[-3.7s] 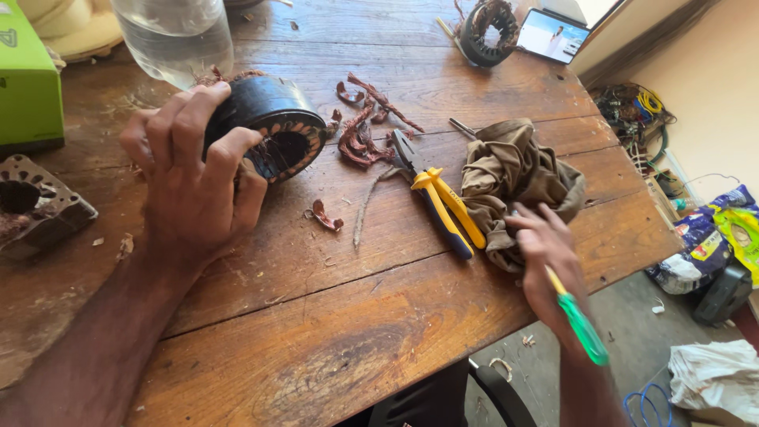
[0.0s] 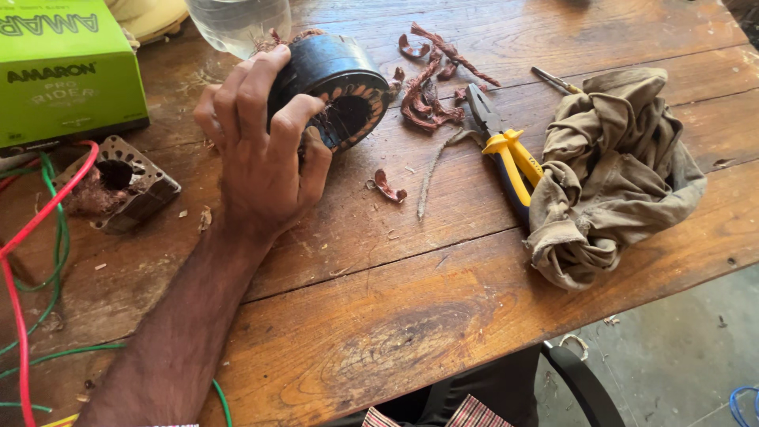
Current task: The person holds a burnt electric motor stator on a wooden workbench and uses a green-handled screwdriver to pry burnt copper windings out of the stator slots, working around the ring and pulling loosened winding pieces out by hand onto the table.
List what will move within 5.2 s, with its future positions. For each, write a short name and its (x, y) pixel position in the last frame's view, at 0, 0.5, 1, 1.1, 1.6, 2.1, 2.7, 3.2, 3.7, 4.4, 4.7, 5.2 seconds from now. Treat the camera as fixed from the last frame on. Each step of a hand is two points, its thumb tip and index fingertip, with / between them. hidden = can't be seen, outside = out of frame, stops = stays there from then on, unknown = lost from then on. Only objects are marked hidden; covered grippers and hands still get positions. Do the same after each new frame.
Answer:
green-handled screwdriver: hidden hidden (587, 111) (552, 119) (517, 195) (516, 188) (519, 185) stops
black motor stator with cut copper windings: (327, 93) (330, 91) (327, 96) (326, 99) (307, 107) (315, 103) stops
left hand: (313, 134)/(312, 105) (314, 134)/(314, 106) (331, 147)/(316, 124) (329, 153)/(313, 124) (313, 154)/(287, 135) (319, 140)/(300, 126) (325, 150)/(300, 137) (328, 134)/(303, 122) (322, 146)/(303, 130) (319, 129)/(294, 119) (328, 141)/(304, 122) (310, 126)/(296, 120)

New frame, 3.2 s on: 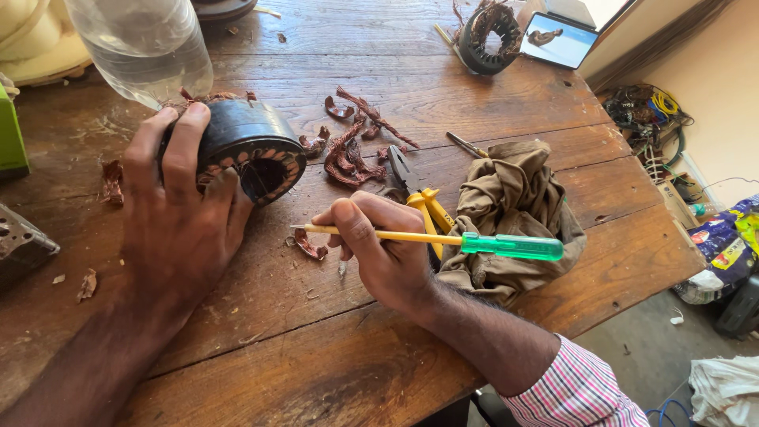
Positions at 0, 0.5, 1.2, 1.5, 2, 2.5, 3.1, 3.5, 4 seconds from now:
green-handled screwdriver: (436, 240) (435, 241) (437, 240) (437, 242) (438, 243) (437, 246) (440, 251) (444, 251) (404, 272)
left hand: (254, 186)/(226, 174) (247, 198)/(227, 181) (243, 182)/(217, 170) (254, 193)/(227, 173) (234, 177)/(218, 171) (240, 186)/(203, 161) (238, 175)/(219, 180) (223, 171)/(200, 135) (245, 191)/(222, 180)
right hand: (342, 207)/(321, 224) (339, 208)/(321, 224) (341, 206)/(322, 222) (340, 209)/(321, 226) (338, 209)/(320, 226) (334, 213)/(319, 225) (338, 216)/(322, 227) (343, 214)/(327, 228) (307, 229)/(314, 219)

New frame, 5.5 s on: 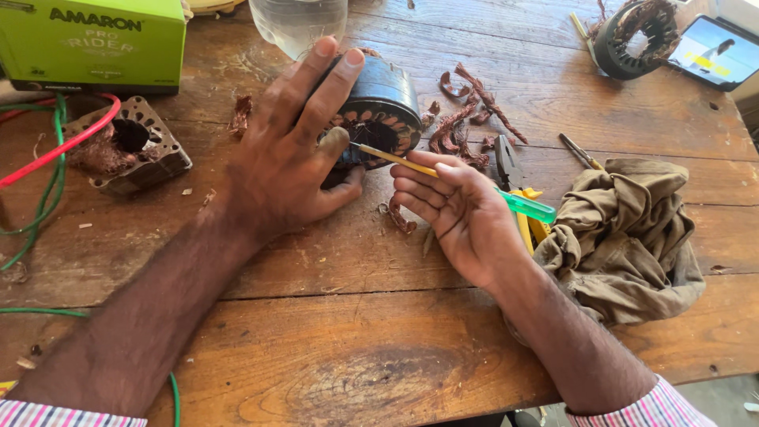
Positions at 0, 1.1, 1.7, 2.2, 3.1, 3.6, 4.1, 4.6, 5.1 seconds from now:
green-handled screwdriver: (463, 183) (443, 188) (466, 190) (470, 188) (443, 210) (445, 189) (449, 183) (452, 191) (450, 179)
left hand: (356, 170)/(344, 135) (345, 173)/(334, 139) (340, 152)/(335, 131) (352, 158)/(323, 132) (351, 160)/(340, 129) (354, 162)/(341, 130) (365, 174)/(346, 135) (363, 168)/(346, 131) (362, 176)/(347, 134)
right hand: (445, 165)/(414, 156) (429, 172)/(399, 169) (458, 170)/(431, 170) (463, 170)/(435, 168) (411, 183)/(401, 171) (431, 162)/(401, 160) (434, 157)/(402, 158) (419, 168)/(399, 169) (430, 161)/(393, 178)

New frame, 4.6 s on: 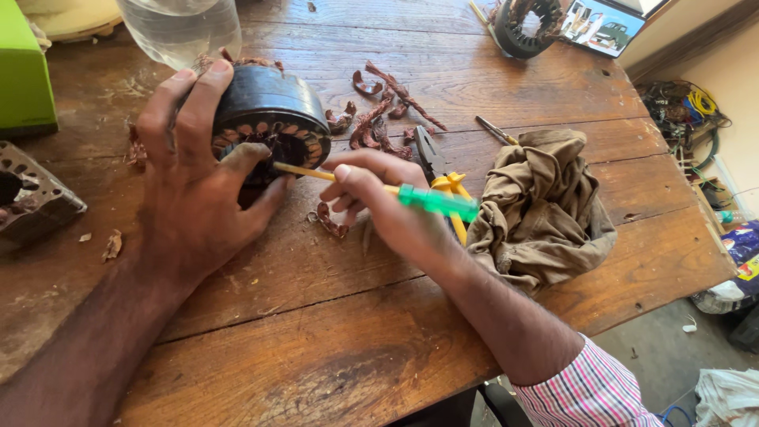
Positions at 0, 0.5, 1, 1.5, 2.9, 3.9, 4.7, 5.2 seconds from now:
green-handled screwdriver: (382, 189) (380, 177) (418, 194) (380, 228) (386, 146) (387, 193) (379, 193) (390, 182)
left hand: (288, 180)/(262, 145) (290, 188)/(264, 147) (297, 190)/(271, 146) (293, 189)/(268, 153) (298, 186)/(277, 146) (294, 178)/(273, 143) (277, 186)/(259, 158) (279, 179)/(259, 155)
right hand: (345, 172)/(326, 175) (356, 163)/(323, 185) (374, 172)/(355, 185) (342, 206)/(334, 202) (328, 138)/(344, 155) (347, 175)/(345, 189) (344, 178)/(319, 193) (355, 164)/(334, 182)

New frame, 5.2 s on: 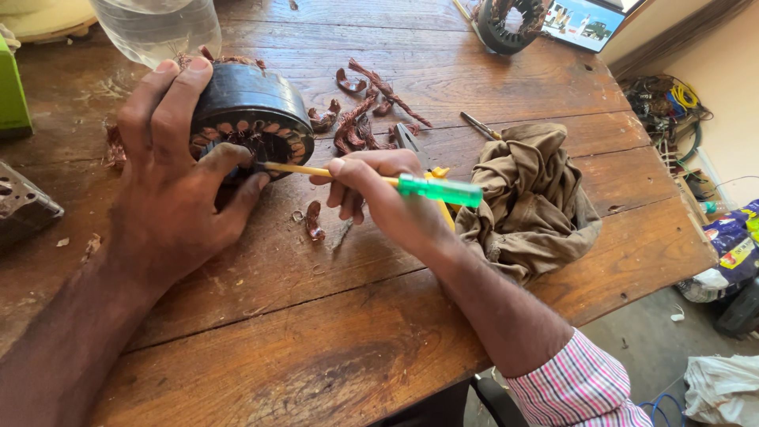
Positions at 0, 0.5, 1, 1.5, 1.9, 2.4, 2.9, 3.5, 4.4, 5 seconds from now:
green-handled screwdriver: (377, 180) (386, 190) (386, 191) (386, 191) (384, 191) (382, 191) (354, 206) (355, 207) (377, 150) (396, 151)
left hand: (265, 181)/(244, 156) (264, 167)/(239, 142) (273, 160)/(237, 132) (274, 159)/(237, 137) (267, 161)/(235, 137) (266, 155)/(228, 131) (260, 170)/(237, 143) (260, 175)/(242, 150) (270, 188)/(249, 150) (271, 184)/(245, 153)
right hand: (342, 163)/(322, 182) (354, 162)/(332, 184) (354, 162)/(334, 184) (354, 164)/(335, 185) (352, 163)/(332, 185) (348, 164)/(331, 186) (316, 189)/(309, 188) (312, 192)/(304, 191) (343, 146)/(327, 173) (353, 151)/(342, 174)

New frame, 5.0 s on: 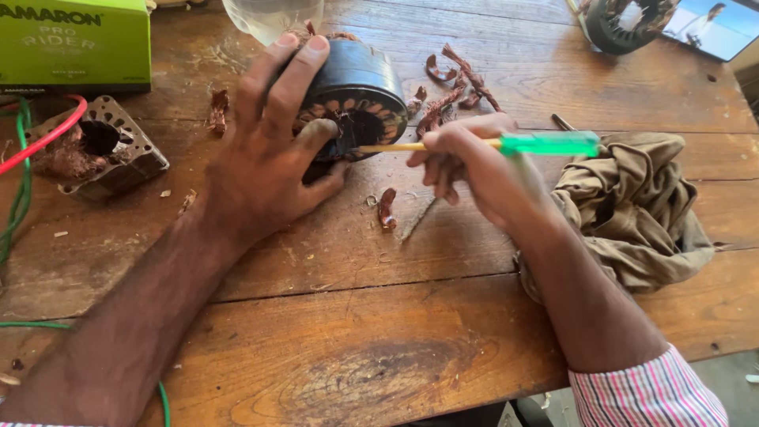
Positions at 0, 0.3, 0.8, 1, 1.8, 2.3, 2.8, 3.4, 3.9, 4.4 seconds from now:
green-handled screwdriver: (480, 145) (477, 181) (466, 193) (463, 192) (441, 213) (431, 219) (430, 214) (429, 214) (435, 212) (446, 209)
black motor stator with cut copper windings: (350, 98) (348, 102) (351, 101) (350, 101) (341, 100) (330, 100) (328, 98) (334, 99) (337, 98) (349, 94)
left hand: (348, 162)/(329, 128) (342, 172)/(327, 145) (349, 167)/(335, 139) (348, 165)/(332, 139) (334, 156)/(330, 134) (342, 150)/(317, 121) (344, 142)/(301, 128) (336, 137)/(310, 119) (320, 166)/(323, 140) (229, 107)/(303, 119)
right hand: (435, 140)/(419, 161) (429, 163)/(413, 176) (421, 174)/(404, 190) (414, 169)/(400, 193) (414, 177)/(408, 177) (400, 183)/(394, 183) (400, 180)/(395, 176) (402, 179)/(396, 177) (407, 177)/(402, 173) (412, 161)/(410, 158)

